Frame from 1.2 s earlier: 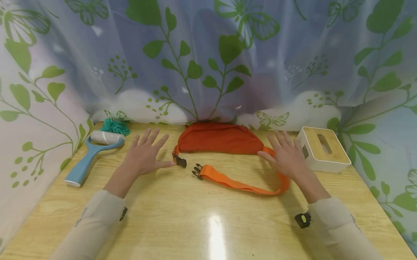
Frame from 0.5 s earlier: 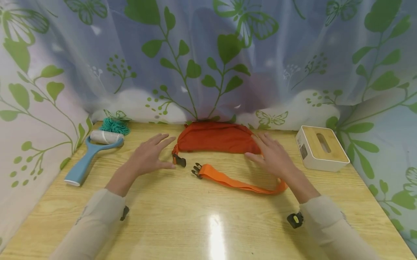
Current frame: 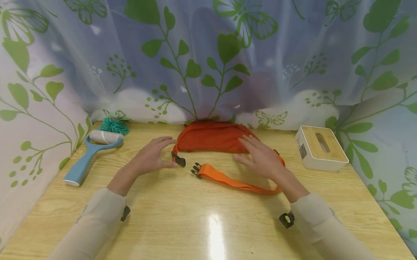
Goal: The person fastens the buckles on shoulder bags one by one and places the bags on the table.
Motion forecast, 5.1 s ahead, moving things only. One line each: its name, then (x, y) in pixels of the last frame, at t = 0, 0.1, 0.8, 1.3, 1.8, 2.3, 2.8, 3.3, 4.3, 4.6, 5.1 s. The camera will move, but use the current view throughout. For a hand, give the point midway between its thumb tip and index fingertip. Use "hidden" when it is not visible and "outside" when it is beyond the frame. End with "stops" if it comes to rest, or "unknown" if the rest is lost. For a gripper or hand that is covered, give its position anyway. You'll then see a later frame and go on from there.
right hand: (235, 147) (234, 147) (224, 150) (215, 153) (206, 162) (200, 171) (199, 173) (199, 174) (199, 163) (200, 160) (202, 157)

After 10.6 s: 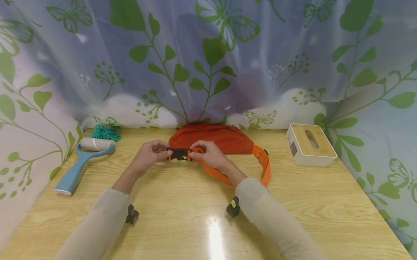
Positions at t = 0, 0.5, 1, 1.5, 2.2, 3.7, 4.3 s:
left hand: (174, 150) (175, 150) (175, 150) (175, 151) (175, 152) (175, 160) (173, 155)
right hand: (191, 151) (189, 152) (187, 151) (185, 152) (187, 152) (191, 163) (194, 158)

